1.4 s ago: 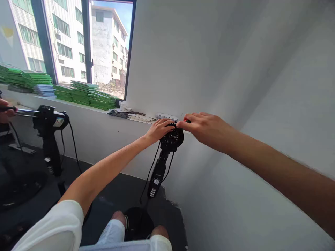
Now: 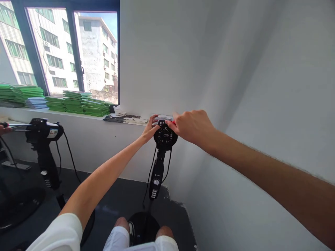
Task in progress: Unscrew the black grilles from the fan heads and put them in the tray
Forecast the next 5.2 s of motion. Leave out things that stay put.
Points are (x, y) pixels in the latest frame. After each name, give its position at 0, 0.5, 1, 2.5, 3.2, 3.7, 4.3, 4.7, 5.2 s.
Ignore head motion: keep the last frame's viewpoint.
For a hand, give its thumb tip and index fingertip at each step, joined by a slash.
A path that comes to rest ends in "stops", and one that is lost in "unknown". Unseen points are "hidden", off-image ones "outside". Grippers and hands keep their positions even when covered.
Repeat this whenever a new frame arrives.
left hand: (162, 126)/(162, 118) (164, 124)/(163, 126) stops
right hand: (169, 121)/(177, 122) (171, 123)/(174, 120) (172, 121)/(180, 122) (166, 124)/(173, 121) (166, 123)/(175, 121) (166, 124)/(173, 121) (166, 125)/(176, 125) (166, 127)/(171, 121) (166, 126)/(170, 120)

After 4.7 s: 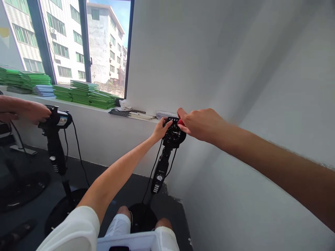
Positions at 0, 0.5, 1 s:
red and black screwdriver: (181, 122) (183, 122) (188, 120)
right hand: (179, 125)/(184, 119) (179, 123)/(183, 118) (182, 120)/(190, 121)

